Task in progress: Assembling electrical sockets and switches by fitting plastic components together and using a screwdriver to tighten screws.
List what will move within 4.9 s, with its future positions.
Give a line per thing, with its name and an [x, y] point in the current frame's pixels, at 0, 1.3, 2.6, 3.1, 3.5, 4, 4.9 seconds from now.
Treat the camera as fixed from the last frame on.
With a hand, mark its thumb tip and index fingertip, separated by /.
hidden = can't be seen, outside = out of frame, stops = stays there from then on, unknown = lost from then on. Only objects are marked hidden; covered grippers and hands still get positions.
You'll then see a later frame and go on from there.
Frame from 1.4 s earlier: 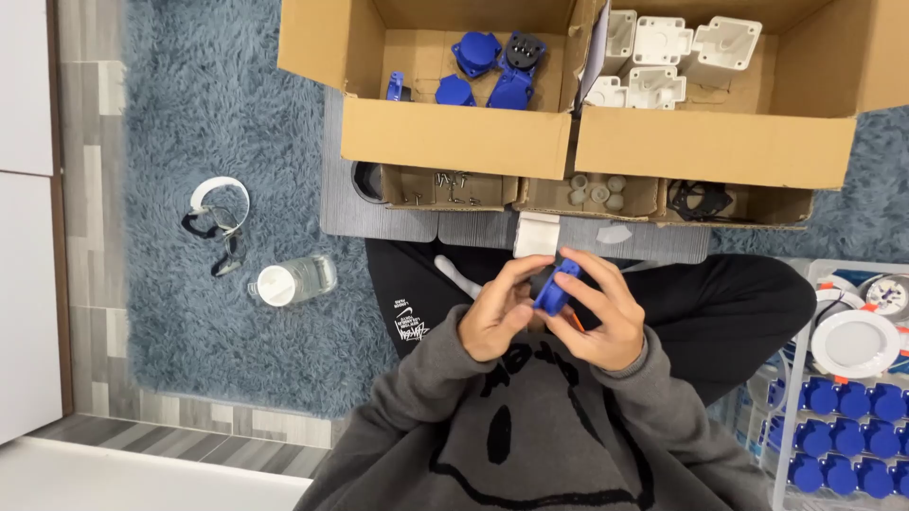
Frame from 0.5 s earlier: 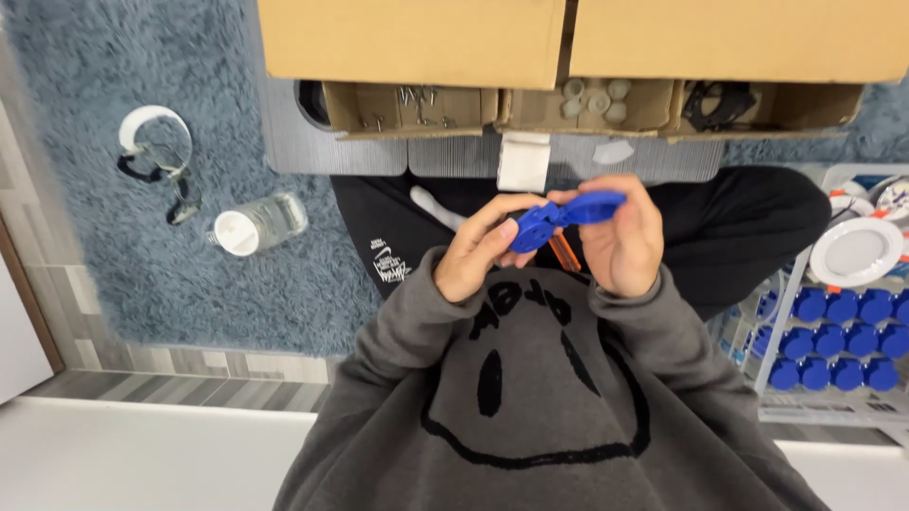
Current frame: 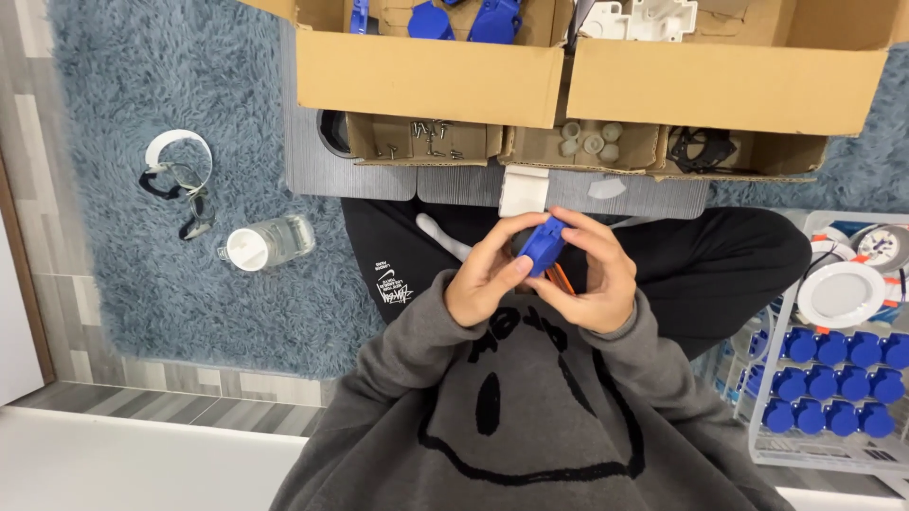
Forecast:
blue socket with hinged lid: [541, 247] [538, 245] hidden outside outside hidden hidden
white plastic socket housing: [524, 192] [524, 192] [524, 192] [518, 195] [540, 229] [550, 222] [511, 219]
left hand: [526, 253]/[548, 211] [541, 273]/[539, 220] [513, 218]/[506, 192] [530, 214]/[550, 194] [552, 260]/[528, 209] [542, 261]/[534, 183] [470, 201]/[532, 185]
right hand: [523, 278]/[563, 227] [555, 259]/[564, 227] [548, 233]/[547, 216] [557, 226]/[558, 210] [578, 239]/[566, 186] [548, 256]/[587, 195] [527, 251]/[562, 194]

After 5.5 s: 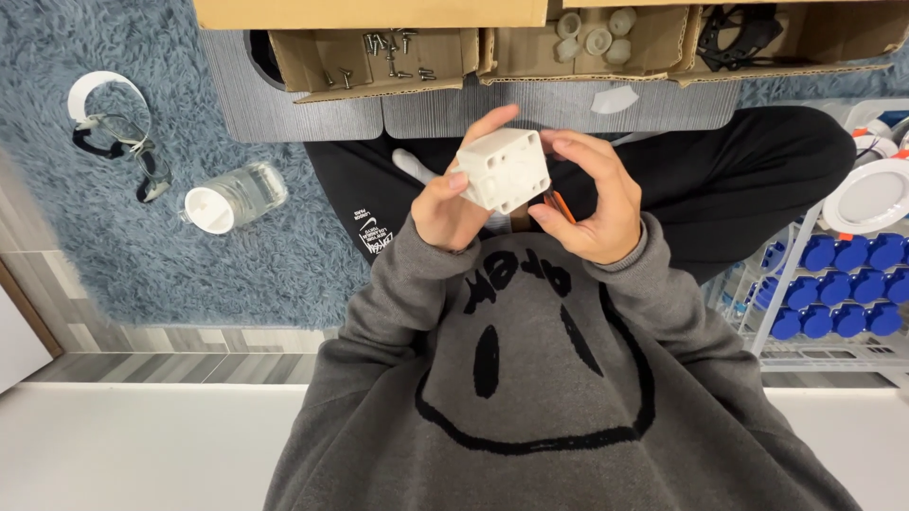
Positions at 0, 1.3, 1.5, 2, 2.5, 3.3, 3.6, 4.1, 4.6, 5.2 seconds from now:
white plastic socket housing: [504, 169] [524, 138] [530, 141] [532, 143] [534, 145] [534, 144] [533, 143] [527, 134] [529, 128] [540, 132]
small white scrap of sheet: [614, 99] [575, 124] [551, 115] hidden hidden hidden hidden hidden hidden hidden
left hand: [463, 181]/[513, 100] [529, 174]/[511, 109] [542, 175]/[518, 116] [539, 175]/[519, 116] [539, 177]/[520, 118] [539, 179]/[521, 117] [537, 178]/[519, 118] [532, 176]/[520, 111] [540, 167]/[525, 105] [546, 165]/[525, 103]
right hand: [524, 205]/[556, 136] [582, 132]/[590, 115] [560, 125]/[562, 106] [562, 126]/[560, 108] [564, 131]/[564, 111] [562, 137]/[561, 117] [561, 136]/[564, 118] [526, 149]/[521, 142] [524, 150]/[518, 142] [574, 135]/[575, 124]

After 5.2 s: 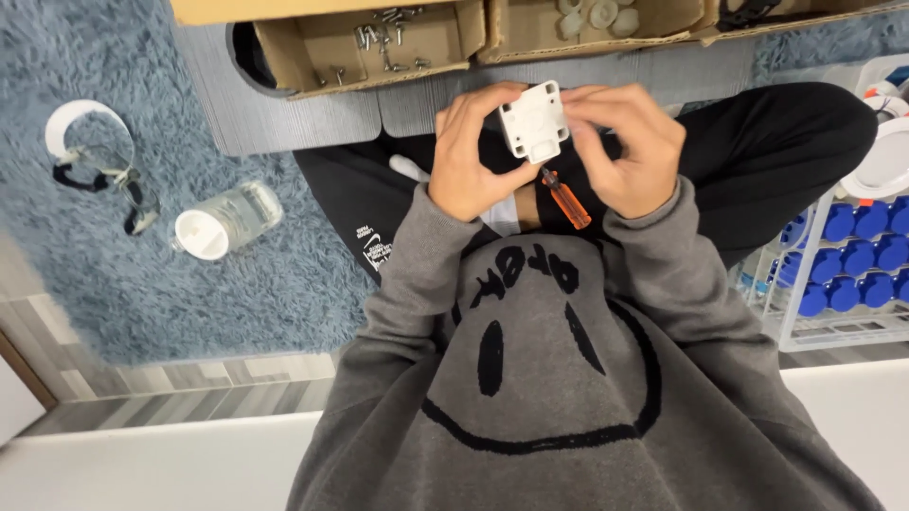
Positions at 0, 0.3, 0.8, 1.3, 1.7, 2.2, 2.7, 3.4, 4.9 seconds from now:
white plastic socket housing: [534, 122] [533, 121] [533, 120] [535, 119] [535, 118] [523, 135] [526, 137] [528, 158] [534, 157]
small white scrap of sheet: hidden hidden hidden hidden hidden hidden [568, 83] [579, 53] [579, 53]
left hand: [543, 156]/[517, 94] [544, 157]/[518, 93] [544, 155]/[519, 90] [551, 147]/[523, 87] [550, 154]/[519, 89] [554, 159]/[526, 85] [540, 170]/[500, 114] [492, 154]/[504, 99] [541, 207]/[528, 112]
right hand: [570, 122]/[569, 110] [569, 122]/[565, 108] [570, 118]/[567, 108] [572, 104]/[562, 107] [574, 108]/[563, 108] [589, 93]/[577, 94] [580, 111]/[570, 96] [526, 197]/[523, 162] [545, 174]/[553, 107]

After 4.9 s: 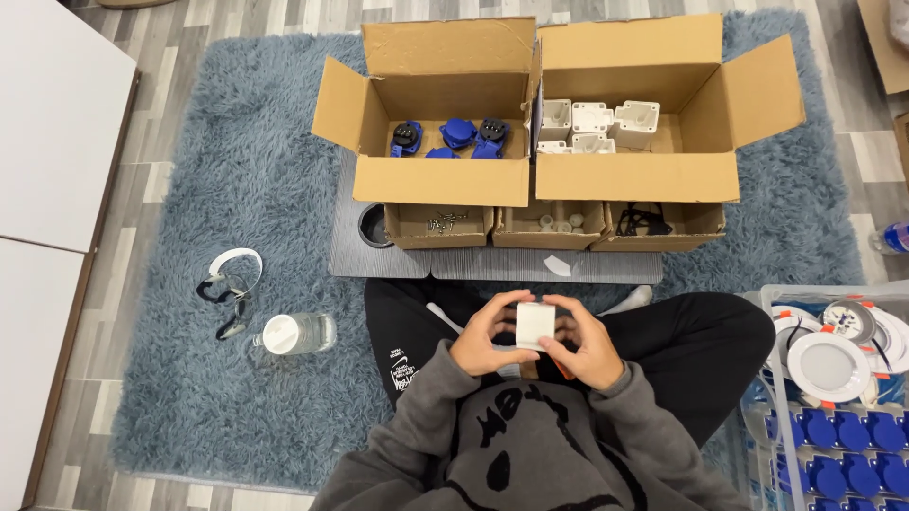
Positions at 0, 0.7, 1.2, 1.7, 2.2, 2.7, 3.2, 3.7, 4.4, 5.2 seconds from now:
white plastic socket housing: [534, 325] [529, 324] [530, 327] [539, 327] [668, 137] [642, 134] hidden hidden hidden [617, 146]
assembled white socket with blue lid: [827, 505] [827, 505] [827, 505] [827, 505] [827, 505] [827, 505] [827, 505] [827, 505] outside [531, 287]
left hand: [538, 358]/[530, 294] [537, 352]/[527, 297] [527, 337]/[529, 304] [540, 348]/[537, 314] [525, 340]/[531, 321] [530, 350]/[535, 328] [531, 353]/[533, 332] [534, 352]/[537, 333] [526, 355]/[531, 334] [517, 312]/[519, 276]
right hand: [542, 341]/[547, 299] [538, 348]/[544, 296] [543, 347]/[531, 334] [550, 335]/[546, 297] [673, 179]/[694, 121] [661, 164]/[643, 128] unknown

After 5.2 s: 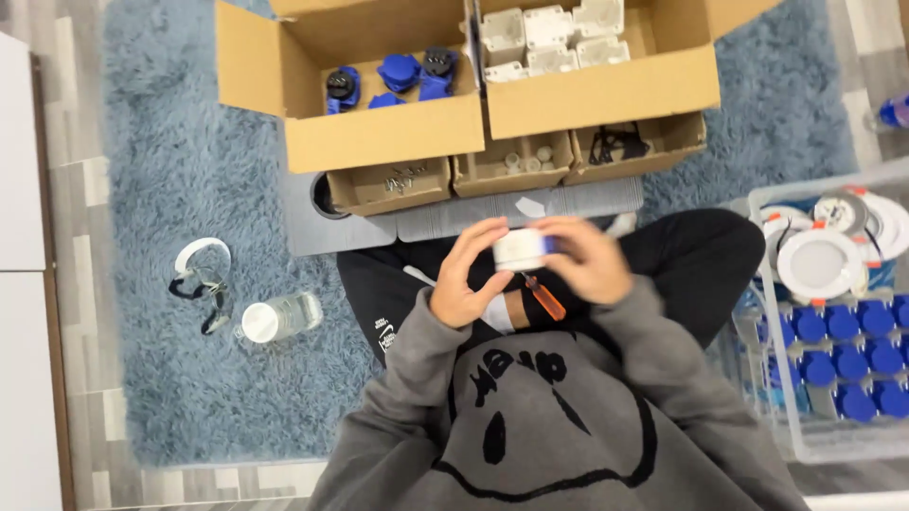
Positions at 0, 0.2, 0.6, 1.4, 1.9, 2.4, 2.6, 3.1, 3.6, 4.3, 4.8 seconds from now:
assembled white socket with blue lid: [523, 248] [476, 234] [470, 229] [469, 226] [471, 226] [457, 224] [458, 227] [456, 232] [453, 236] [393, 260] [393, 260]
orange-handled screwdriver: [541, 294] [541, 294] [541, 294] [541, 294] [541, 294] [541, 294] [541, 294] [541, 294] [541, 309] [516, 307] [634, 293]
left hand: [512, 270]/[509, 231] [469, 239]/[470, 217] [475, 228]/[468, 219] [476, 224]/[465, 217] [463, 231]/[470, 216] [475, 216]/[459, 213] [467, 216]/[461, 208] [462, 221]/[459, 217] [518, 311]/[515, 308] [478, 319]/[489, 301] [485, 328]/[480, 300]
right hand: [537, 257]/[538, 235] [490, 236]/[486, 213] [490, 235]/[489, 210] [491, 228]/[489, 204] [492, 230]/[492, 205] [489, 229]/[491, 204] [489, 231]/[490, 207] [488, 233]/[489, 208] [494, 237]/[493, 212] [478, 335]/[483, 297] [579, 332]/[593, 303]

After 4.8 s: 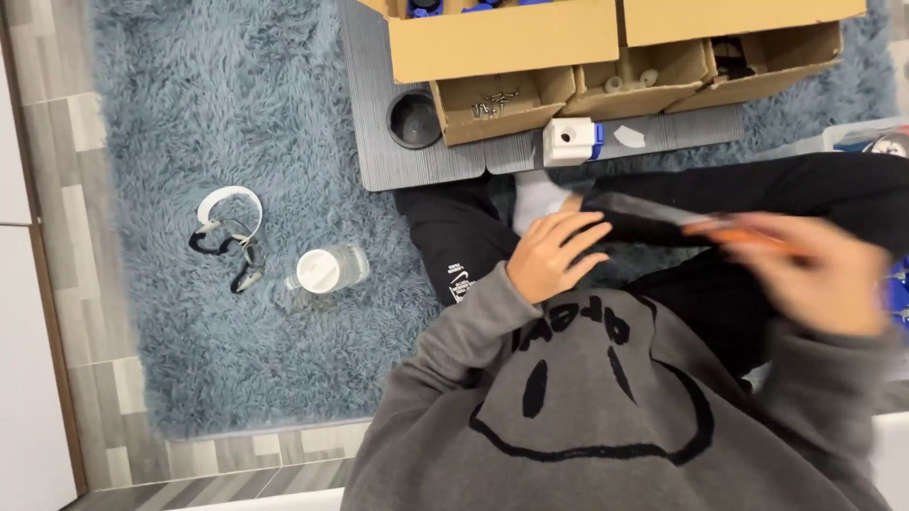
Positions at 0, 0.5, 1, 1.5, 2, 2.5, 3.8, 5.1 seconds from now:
assembled white socket with blue lid: [572, 141] [572, 141] [572, 141] [572, 141] [572, 141] [572, 141] [557, 176] [558, 183]
orange-handled screwdriver: [724, 231] [796, 256] [863, 279] [881, 212] [758, 188] [697, 192] [683, 202] [662, 192]
gray lap table: [517, 153] [522, 166] [507, 166] [504, 190] [494, 199] [460, 192] [473, 192] [473, 192]
left hand: [607, 254]/[611, 223] [569, 182]/[547, 160] [569, 191]/[528, 153] [564, 223]/[527, 179] [547, 238]/[522, 193] [531, 219]/[492, 184] [562, 199]/[562, 170] [553, 198]/[561, 164]
right hand: [726, 250]/[745, 218] outside [884, 273]/[898, 274] [900, 217]/[906, 191] [773, 196]/[779, 163] [754, 186]/[752, 172] [724, 187]/[729, 183] [685, 198]/[692, 175]

